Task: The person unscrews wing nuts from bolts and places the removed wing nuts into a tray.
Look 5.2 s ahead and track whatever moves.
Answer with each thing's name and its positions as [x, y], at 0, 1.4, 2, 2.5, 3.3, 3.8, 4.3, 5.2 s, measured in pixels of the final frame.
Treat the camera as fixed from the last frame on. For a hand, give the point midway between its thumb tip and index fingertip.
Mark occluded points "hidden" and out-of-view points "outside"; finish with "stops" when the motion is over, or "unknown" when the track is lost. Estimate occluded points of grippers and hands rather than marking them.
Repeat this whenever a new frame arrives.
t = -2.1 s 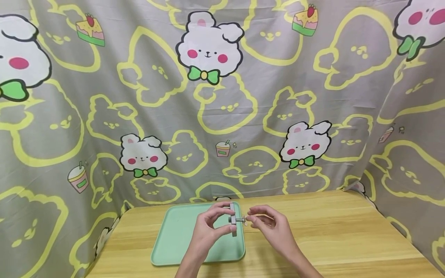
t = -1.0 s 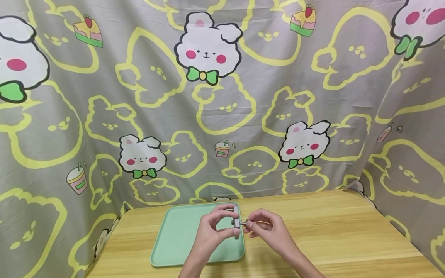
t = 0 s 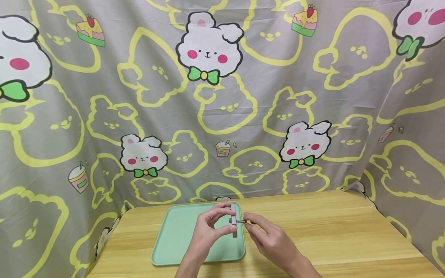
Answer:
right hand: [247, 230] [248, 222] [247, 224] [245, 229] [248, 220] [248, 220] [248, 221] [245, 229]

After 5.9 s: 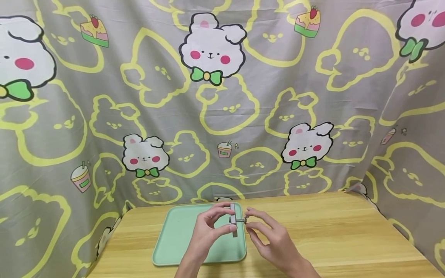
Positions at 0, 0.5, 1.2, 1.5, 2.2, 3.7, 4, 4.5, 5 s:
right hand: [247, 230] [250, 218] [250, 222] [250, 224] [247, 231] [249, 223] [249, 222] [250, 223] [248, 230]

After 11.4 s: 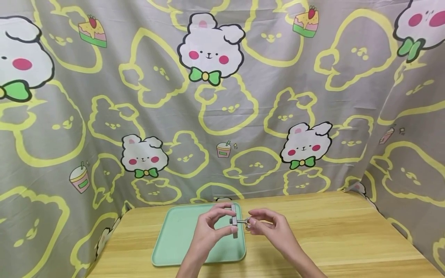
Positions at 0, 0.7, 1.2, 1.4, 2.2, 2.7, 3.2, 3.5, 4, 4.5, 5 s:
right hand: [250, 218] [249, 223] [247, 230] [246, 231] [249, 220] [250, 221] [250, 223] [249, 223] [247, 229] [247, 230] [251, 218]

